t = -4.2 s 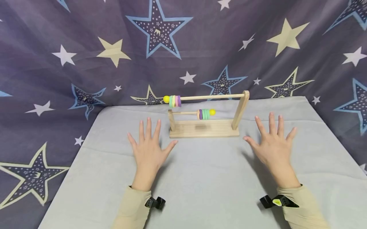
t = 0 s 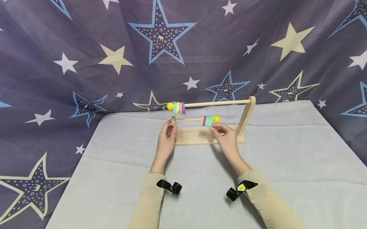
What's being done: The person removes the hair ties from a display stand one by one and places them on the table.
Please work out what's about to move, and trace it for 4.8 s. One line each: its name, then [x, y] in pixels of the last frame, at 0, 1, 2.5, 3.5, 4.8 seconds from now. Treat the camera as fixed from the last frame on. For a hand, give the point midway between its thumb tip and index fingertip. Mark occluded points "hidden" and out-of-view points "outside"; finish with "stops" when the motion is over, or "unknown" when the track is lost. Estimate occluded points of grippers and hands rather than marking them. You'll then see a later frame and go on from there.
green hair tie: [212, 122] [216, 120] [198, 139] [184, 150] [183, 154]
right hand: [207, 127] [212, 124] [196, 144] [183, 154] [200, 132]

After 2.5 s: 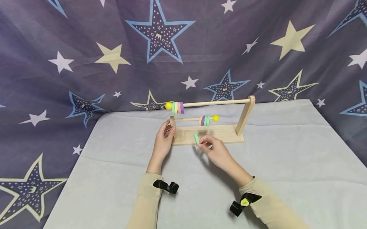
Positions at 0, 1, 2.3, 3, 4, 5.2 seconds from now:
green hair tie: [197, 139] [183, 150] [181, 154] stops
green hair tie: [208, 121] [208, 121] [208, 121] [208, 121] [207, 122] [217, 120]
right hand: [194, 144] [182, 155] [198, 132] [206, 125] [202, 128] [212, 125]

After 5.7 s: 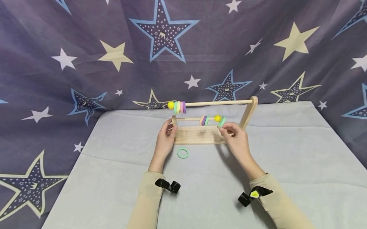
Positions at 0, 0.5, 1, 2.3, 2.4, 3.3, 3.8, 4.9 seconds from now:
green hair tie: [222, 122] [219, 128] [210, 136] [197, 152] stops
right hand: [216, 128] [214, 134] [207, 142] [197, 155] [197, 156] [198, 149] [202, 136] [203, 127]

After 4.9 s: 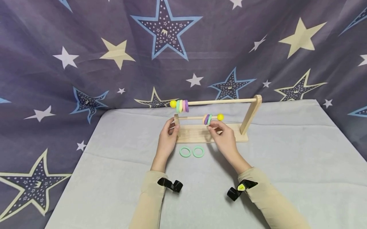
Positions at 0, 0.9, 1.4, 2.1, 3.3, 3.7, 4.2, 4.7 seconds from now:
green hair tie: [209, 120] [214, 119] [219, 118] [223, 118] [221, 128] [219, 135] [215, 142] [213, 146]
right hand: [205, 125] [210, 124] [214, 123] [218, 123] [218, 134] [217, 140] [213, 147] [214, 150]

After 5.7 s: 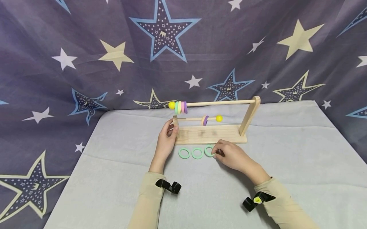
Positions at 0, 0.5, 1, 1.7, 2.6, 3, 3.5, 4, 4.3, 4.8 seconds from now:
purple hair tie: [206, 121] [206, 121] [206, 121] [206, 121] [206, 122] [206, 122] [209, 121] [213, 121] [214, 120] [218, 119]
right hand: [209, 155] [211, 149] [210, 140] [206, 131] [201, 128] [202, 128] [205, 127] [208, 126] [211, 125] [215, 124]

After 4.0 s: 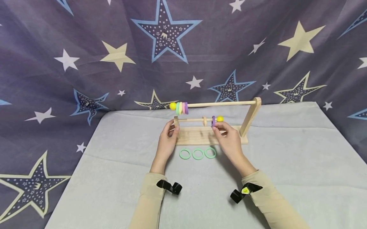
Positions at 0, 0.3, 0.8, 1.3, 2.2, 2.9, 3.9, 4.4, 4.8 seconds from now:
purple hair tie: [213, 122] [215, 121] [219, 120] [224, 120] [225, 126] [226, 134] [222, 148] [224, 150] [221, 151]
right hand: [209, 126] [212, 126] [215, 125] [218, 125] [221, 131] [223, 138] [222, 152] stops

